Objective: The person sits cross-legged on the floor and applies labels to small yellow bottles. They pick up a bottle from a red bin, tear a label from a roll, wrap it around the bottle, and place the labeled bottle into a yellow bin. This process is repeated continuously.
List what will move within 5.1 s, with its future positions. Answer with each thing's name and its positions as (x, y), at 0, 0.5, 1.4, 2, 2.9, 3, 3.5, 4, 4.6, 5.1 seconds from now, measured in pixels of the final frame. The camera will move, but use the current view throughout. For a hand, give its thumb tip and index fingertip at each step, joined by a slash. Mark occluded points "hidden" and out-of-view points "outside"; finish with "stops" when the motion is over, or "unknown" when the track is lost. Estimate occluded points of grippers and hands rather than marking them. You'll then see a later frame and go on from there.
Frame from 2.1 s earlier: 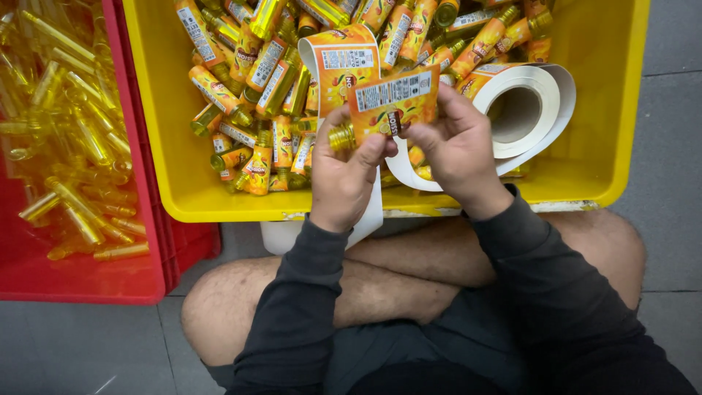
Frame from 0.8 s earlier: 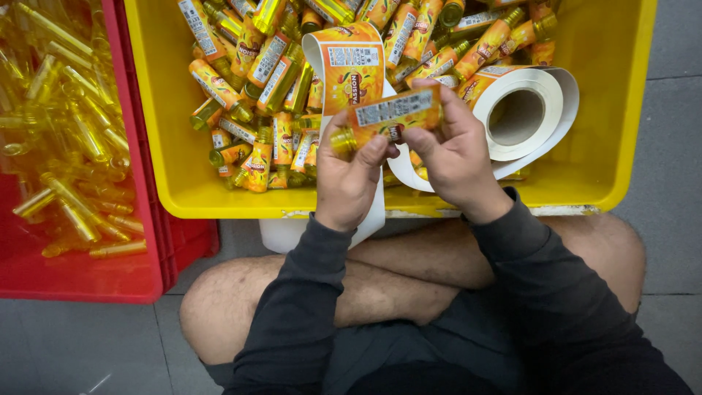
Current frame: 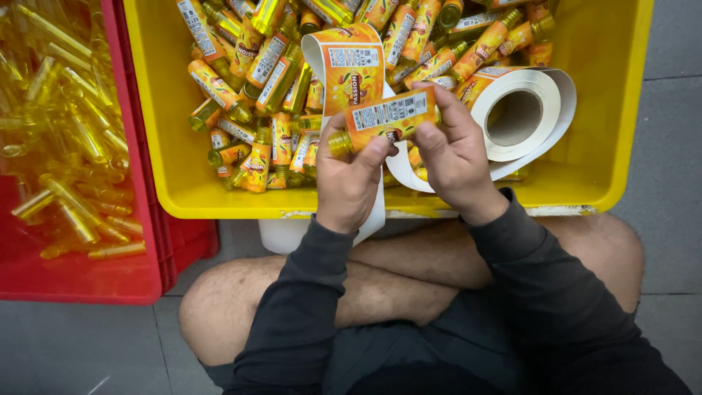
left hand: (382, 146)/(364, 111) (378, 140)/(364, 109) (374, 135)/(361, 115) (377, 136)/(365, 119) (387, 140)/(357, 127) (382, 139)/(357, 125) (377, 137)/(351, 121) (378, 140)/(355, 123) (368, 141)/(355, 120) (367, 141)/(354, 123)

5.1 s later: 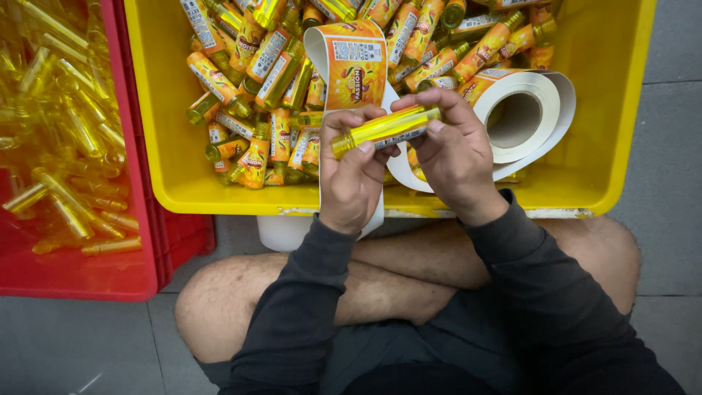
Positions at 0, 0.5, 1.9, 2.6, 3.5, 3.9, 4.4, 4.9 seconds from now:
small yellow bottle with orange label: (386, 129) (386, 134) (467, 74) stops
orange Passion label: hidden hidden (375, 138) (373, 164) (368, 167) (382, 157) (476, 80) (152, 201)
label roll with trailing backing strip: (355, 71) (355, 71) (351, 97) (344, 112) (332, 123) (347, 134) (364, 158) (325, 160)
left hand: (369, 141)/(356, 123) (379, 142)/(360, 130) (382, 160)/(370, 173) (365, 184)/(360, 191) (354, 191)/(359, 196) (343, 188)/(364, 179) (314, 200)/(296, 151) (174, 242)/(149, 214)
right hand: (435, 122)/(425, 97) (417, 126)/(420, 103) (368, 160)/(368, 131) (367, 192)/(360, 151) (369, 177)/(357, 155) (397, 156)/(379, 165) (522, 75)/(509, 75) (153, 254)/(125, 227)

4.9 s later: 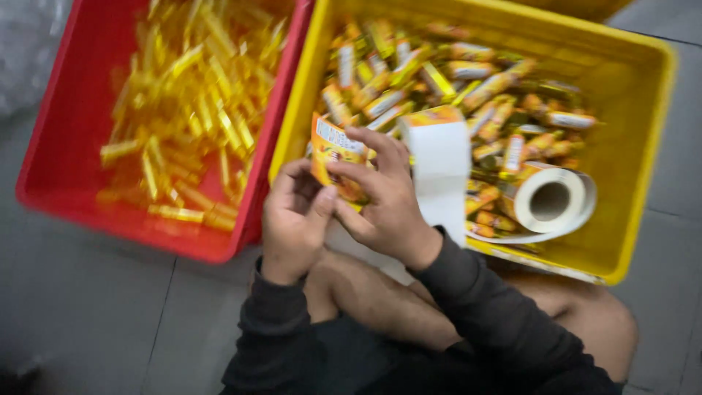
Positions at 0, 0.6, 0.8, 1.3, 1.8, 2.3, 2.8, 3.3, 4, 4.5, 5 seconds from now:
small yellow bottle: hidden hidden hidden hidden (215, 164) (419, 124) (495, 156) (475, 145) (477, 154) (484, 155) (485, 154)
orange Passion label: (339, 157) (178, 177) (185, 174) (199, 169) (295, 158) (497, 141) (543, 175) (527, 169) (519, 172) (512, 174) (511, 172)
left hand: (332, 193)/(319, 168) (177, 212)/(163, 199) (199, 218)/(197, 219) (242, 199)/(234, 192) (210, 183)/(191, 164) (402, 117)/(404, 80) (496, 168)/(481, 126) (482, 166)/(464, 132) (472, 158)/(474, 138) stops
right hand: (323, 195)/(326, 166) (190, 166)/(194, 174) (189, 167)/(193, 173) (204, 158)/(204, 165) (305, 148)/(305, 140) (506, 147)/(507, 130) (553, 175)/(556, 165) (530, 171)/(538, 162) (521, 171)/(529, 164) (511, 173)/(521, 165) (509, 174)/(518, 165)

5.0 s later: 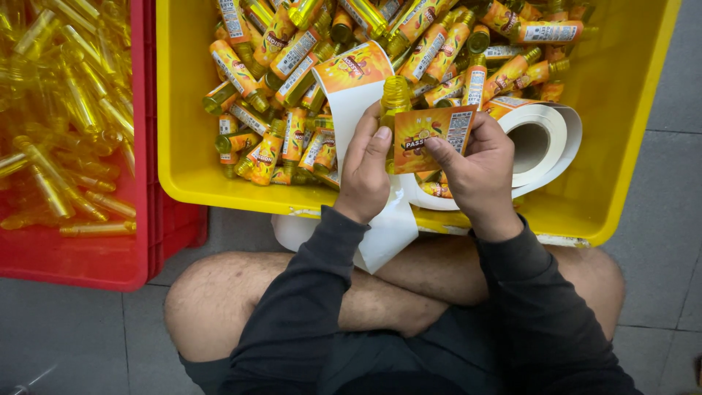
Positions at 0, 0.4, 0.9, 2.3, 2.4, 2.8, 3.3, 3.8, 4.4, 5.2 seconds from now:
small yellow bottle: (395, 121) (395, 121) (396, 124) (386, 131) (384, 131) (395, 127) (398, 132) (404, 127) (408, 130) (408, 132)
orange Passion label: (433, 138) (432, 139) (431, 141) (410, 135) (409, 130) (420, 113) (423, 112) (426, 110) (425, 115) (423, 117)
left hand: (374, 131)/(388, 98) (377, 133)/(391, 98) (375, 134)/(392, 98) (386, 136)/(399, 120) (387, 134)/(398, 117) (408, 148)/(402, 108) (412, 146)/(403, 106) (409, 144)/(389, 104) (405, 144)/(388, 113) (411, 151)/(390, 110)
right hand: (433, 140)/(446, 125) (432, 141)/(444, 125) (431, 141)/(444, 126) (425, 148)/(435, 109) (407, 166)/(431, 100) (413, 163)/(459, 91) (420, 151)/(428, 123) (425, 142)/(441, 102) (428, 142)/(446, 100) (439, 144)/(452, 99)

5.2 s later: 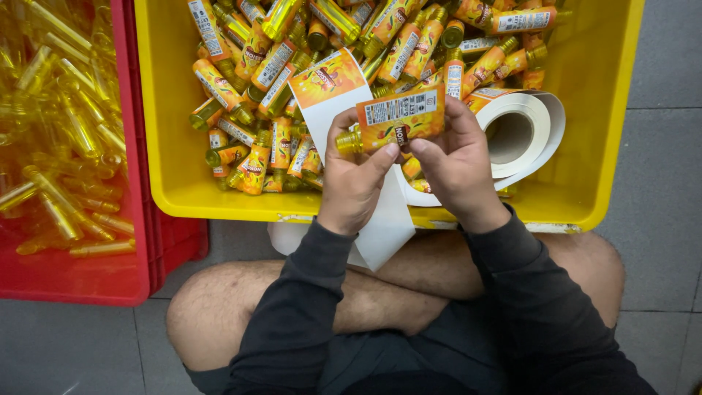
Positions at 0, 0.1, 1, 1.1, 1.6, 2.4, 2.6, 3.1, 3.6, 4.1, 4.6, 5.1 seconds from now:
orange Passion label: (401, 118) (403, 122) (397, 120) (398, 120) (407, 120) (408, 121) (410, 123) (409, 126) (409, 125) (407, 128) (406, 131) (409, 134)
left hand: (392, 152)/(369, 113) (387, 149)/(368, 115) (378, 142)/(364, 114) (375, 141)/(364, 112) (390, 146)/(368, 113) (393, 140)/(373, 114) (392, 142)/(371, 113) (396, 142)/(373, 119) (402, 143)/(372, 118) (398, 141)/(369, 121) (395, 141)/(366, 117) (402, 143)/(372, 118)
right hand: (419, 144)/(428, 99) (422, 139)/(424, 101) (425, 136)/(424, 95) (432, 132)/(429, 90) (440, 128)/(438, 85) (419, 133)/(430, 85) (430, 129)/(436, 87) (431, 129)/(436, 89) (422, 131)/(435, 90) (425, 133)/(434, 88) (428, 131)/(432, 87) (444, 122)/(437, 93)

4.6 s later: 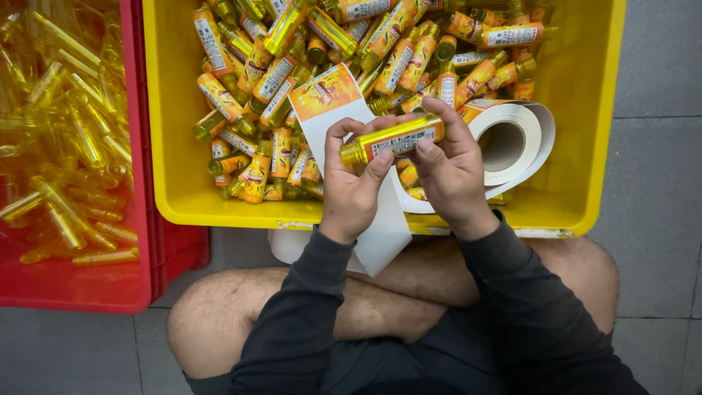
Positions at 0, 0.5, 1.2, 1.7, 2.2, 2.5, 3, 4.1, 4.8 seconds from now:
small yellow bottle: (393, 140) (396, 142) (401, 142) (389, 147) (389, 145) (388, 143) (385, 146) (447, 80) (509, 107)
orange Passion label: (401, 143) (405, 145) (410, 146) (397, 154) (400, 150) (400, 147) (399, 152) (447, 86) (517, 111)
label roll with trailing backing strip: (330, 114) (330, 114) (330, 114) (330, 114) (330, 114) (330, 114) (330, 114) (330, 114) (373, 201)
left hand: (391, 152)/(363, 130) (398, 154)/(369, 131) (401, 158)/(375, 135) (414, 159)/(342, 129) (399, 154)/(367, 139) (380, 151)/(368, 134) (374, 147)/(363, 135) (315, 145)/(274, 129) (355, 206)/(349, 214)
right hand: (423, 142)/(426, 101) (438, 134)/(431, 106) (446, 128)/(437, 106) (434, 132)/(427, 118) (437, 131)/(430, 121) (438, 130)/(431, 120) (434, 137)/(429, 123) (435, 104)/(526, 55) (360, 208)/(361, 183)

